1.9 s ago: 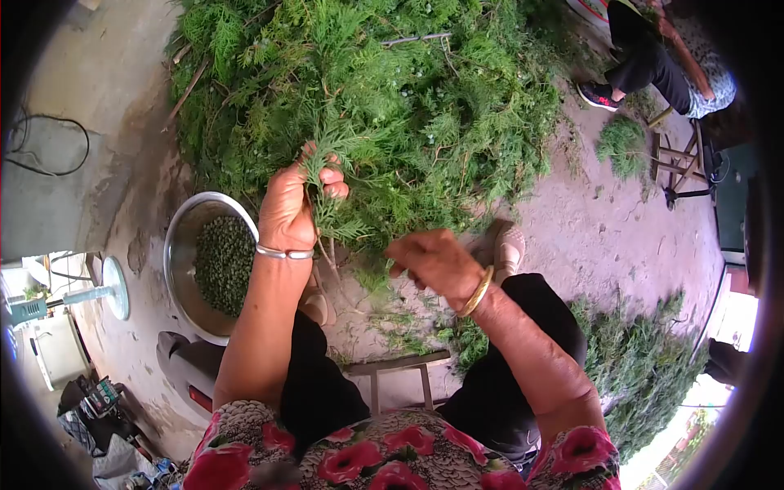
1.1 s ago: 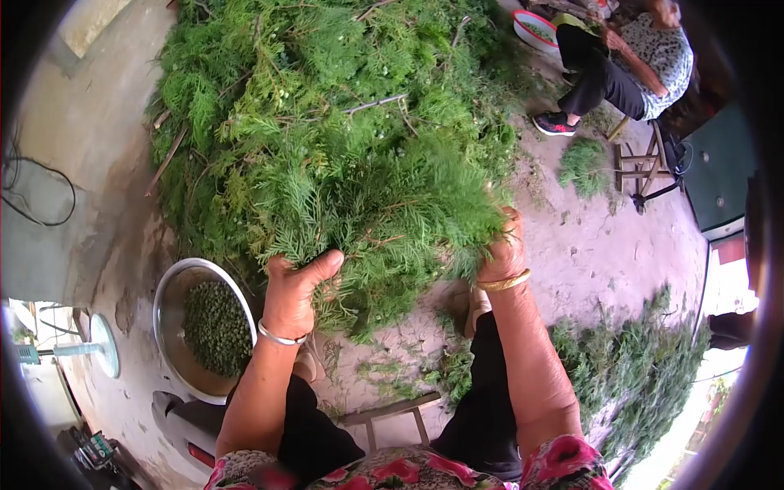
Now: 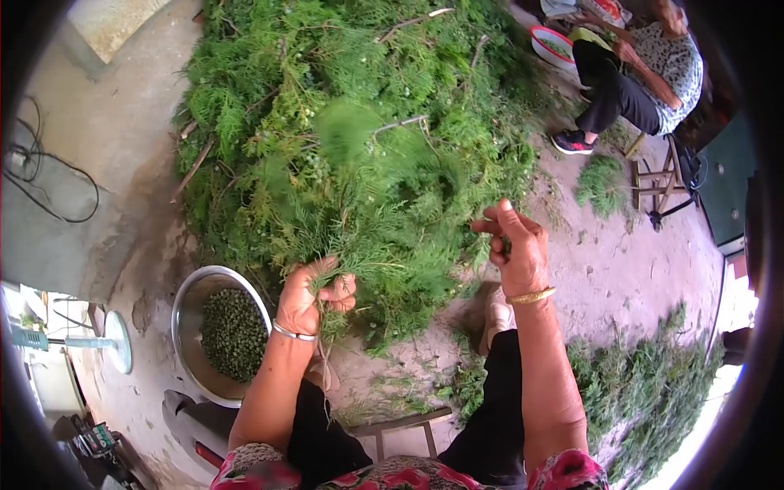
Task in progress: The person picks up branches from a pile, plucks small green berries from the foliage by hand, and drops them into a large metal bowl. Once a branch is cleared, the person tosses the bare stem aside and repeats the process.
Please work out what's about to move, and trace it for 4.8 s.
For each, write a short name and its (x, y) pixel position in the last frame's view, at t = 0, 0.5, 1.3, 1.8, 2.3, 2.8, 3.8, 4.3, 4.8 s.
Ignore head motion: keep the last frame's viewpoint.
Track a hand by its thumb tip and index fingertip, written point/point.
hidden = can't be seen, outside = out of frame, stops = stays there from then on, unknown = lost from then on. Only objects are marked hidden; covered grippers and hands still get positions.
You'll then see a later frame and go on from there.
bushy cypress branch: (345, 220) (328, 215) (335, 230) (413, 210) (397, 220) (353, 229) (386, 243) (331, 259) (300, 218)
left hand: (331, 255)/(342, 266) (309, 267)/(336, 264) (363, 264)/(376, 280) (327, 253)/(338, 246) (361, 274)/(381, 257) (375, 284)/(368, 261) (382, 299)/(377, 279) (373, 298)/(368, 287) (329, 281)/(307, 268)
right hand: (503, 203)/(486, 215) (456, 229)/(447, 240) (365, 317)/(384, 296) (425, 278)/(406, 271) (399, 309)/(400, 314) (436, 261)/(442, 261) (511, 213)/(495, 205) (482, 225)/(456, 203) (224, 368)/(227, 327)

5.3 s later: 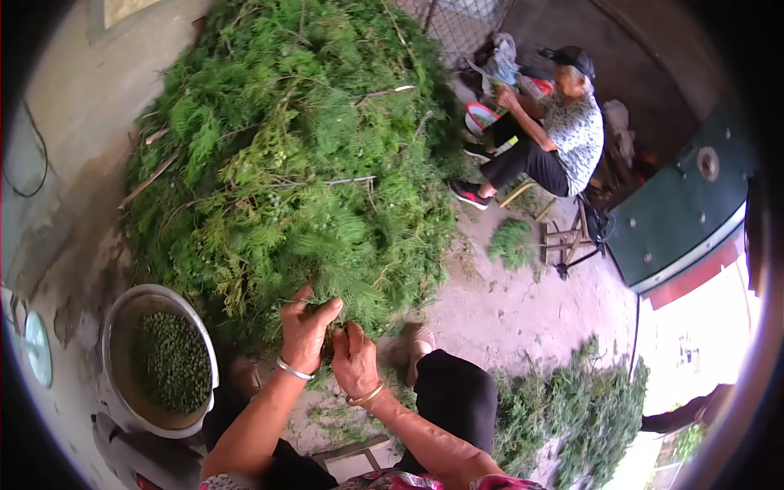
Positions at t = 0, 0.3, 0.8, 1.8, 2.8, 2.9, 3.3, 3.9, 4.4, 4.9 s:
bushy cypress branch: (331, 269) (323, 258) (436, 267) (398, 353) hidden hidden hidden hidden hidden hidden
thin cypress sprig with berries: hidden hidden hidden hidden hidden hidden hidden hidden (410, 287) (394, 281)
left hand: (339, 302)/(332, 297) (350, 305)/(338, 302) (346, 294)/(343, 291) (334, 289)/(322, 271) (351, 333)/(351, 334) (349, 344)/(347, 342) (347, 302)/(349, 294) (353, 353)/(351, 346) (360, 307)/(357, 307) (365, 301)/(363, 290)
right hand: (334, 330)/(345, 330) (340, 335)/(344, 345) (431, 305)/(426, 315) (406, 387)/(405, 397) (450, 311)/(447, 304) (425, 314)/(425, 308) (400, 335)/(402, 326) (393, 321)/(393, 310) (409, 308)/(414, 303) (416, 278)/(413, 279)

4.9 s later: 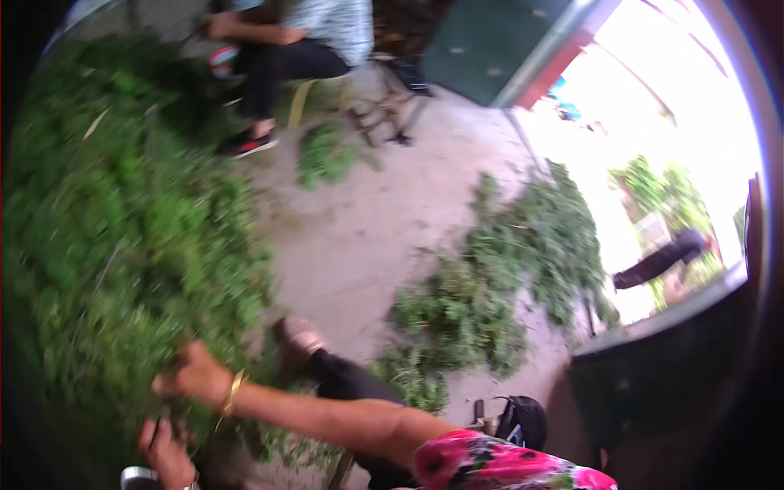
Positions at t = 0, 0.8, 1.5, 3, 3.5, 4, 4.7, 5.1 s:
thin cypress sprig with berries: (159, 386) (136, 404) (143, 404) (157, 411) (153, 406) (151, 415) (137, 404) (139, 404)
left hand: (163, 420)/(157, 407) (150, 440)/(155, 446) (151, 438)/(157, 448) (160, 440)/(170, 444) (160, 438)/(168, 440) (149, 446)/(159, 446) (141, 438)/(152, 439) (145, 435)/(157, 437)
right hand: (158, 381)/(164, 374) (142, 344)/(148, 351) (152, 363)/(148, 350) (154, 360)/(149, 359) (156, 337)/(160, 341) (185, 289)/(181, 292) (149, 369)/(150, 374) (143, 389)/(139, 377)

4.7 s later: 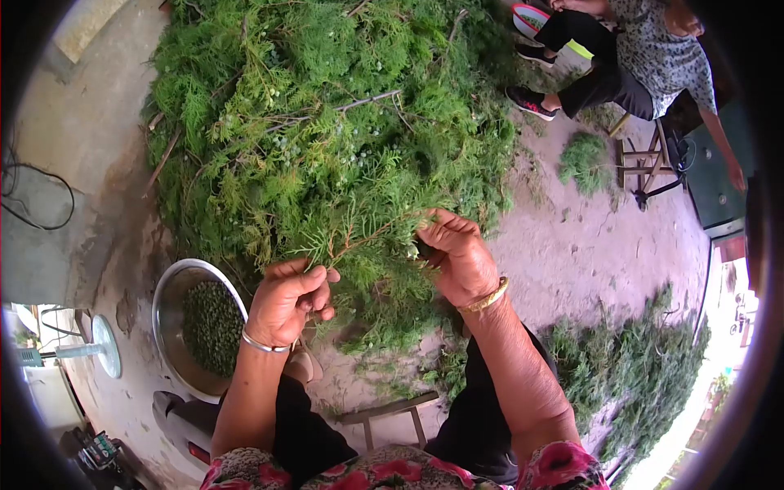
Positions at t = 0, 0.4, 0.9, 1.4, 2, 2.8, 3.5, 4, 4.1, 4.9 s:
thin cypress sprig with berries: (361, 235) (364, 238) (369, 238) (371, 233) (318, 227) (378, 248) (369, 250) (358, 213) hidden hidden
handful of green berries: hidden hidden hidden hidden (469, 206) (445, 247) (466, 239) (476, 247) (478, 249) (396, 279)
left hand: (319, 267)/(329, 277) (325, 266)/(334, 278) (327, 271)/(336, 284) (330, 267)/(338, 278) (292, 262)/(302, 274) (335, 276)/(341, 288) (333, 286)/(334, 288) (337, 238)/(329, 220) (319, 232)/(321, 218) (249, 256)/(288, 268)
right hand: (425, 218)/(419, 222) (409, 232)/(400, 216) (428, 235)/(422, 216) (412, 238)/(446, 253) (477, 194)/(467, 191) (435, 214)/(426, 223) (468, 201)/(465, 224) (450, 239)/(452, 222) (479, 221)/(471, 223) (386, 254)/(372, 258)

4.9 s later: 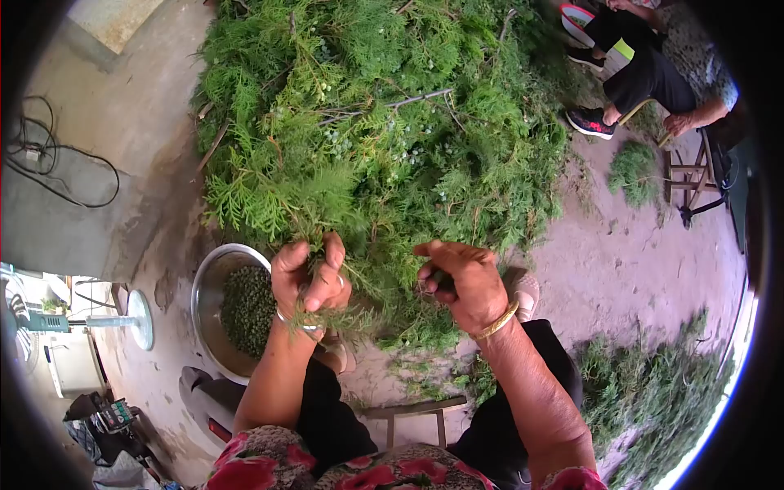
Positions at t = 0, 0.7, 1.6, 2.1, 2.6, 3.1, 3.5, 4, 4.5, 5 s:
fan-shaped cypress branch: (294, 214) (343, 259) (335, 267) hidden hidden hidden hidden hidden hidden hidden
handful of green berries: (439, 279) (448, 265) (520, 255) hidden hidden hidden hidden hidden hidden hidden
left hand: (294, 244)/(331, 259) (340, 306)/(375, 334) (326, 286)/(346, 299) (277, 286)/(291, 301) (357, 314)/(351, 324) (264, 265)/(268, 271) (232, 314)/(235, 317) (266, 346)/(254, 338) (263, 339)/(260, 337) (235, 347)/(237, 348)
right hand: (431, 252)/(417, 256) (432, 236)/(437, 234) (540, 211)/(513, 198) (98, 326)/(134, 287) (388, 325)/(385, 319) (677, 347)/(687, 347) (458, 361)/(464, 348) (465, 385)/(469, 375) (463, 392)/(466, 383) (440, 391)/(442, 378)

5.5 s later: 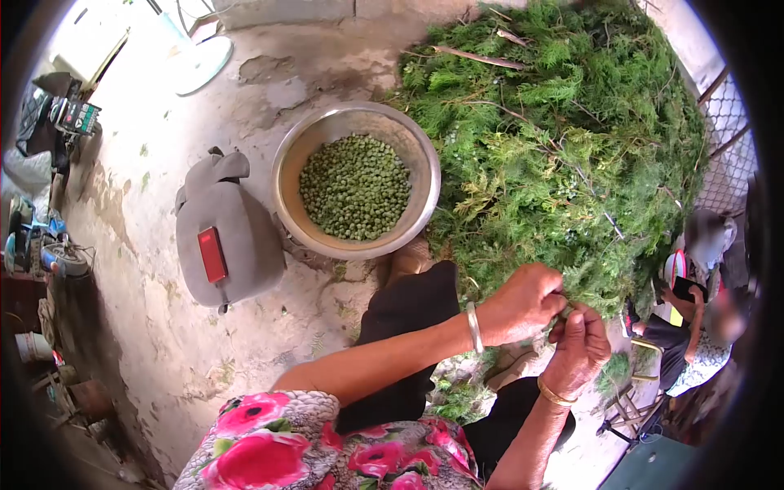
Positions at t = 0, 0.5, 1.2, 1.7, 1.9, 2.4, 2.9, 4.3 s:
small cypress twig with berries: (566, 309) (533, 318) (542, 328) (548, 335) (550, 337) (534, 334) hidden (548, 316)
left hand: (561, 297)/(544, 302) (535, 296)/(530, 305) (522, 282)/(516, 288) (539, 313)/(537, 315) (531, 352)/(531, 350) (530, 343)/(525, 344) (550, 312)/(546, 306) (515, 342)/(524, 336)
right hand: (578, 312)/(579, 301) (561, 320)/(555, 314) (579, 304)/(568, 288) (534, 314)/(557, 294) (528, 362)/(538, 353) outside (604, 366)/(612, 359) (561, 338)/(565, 333)

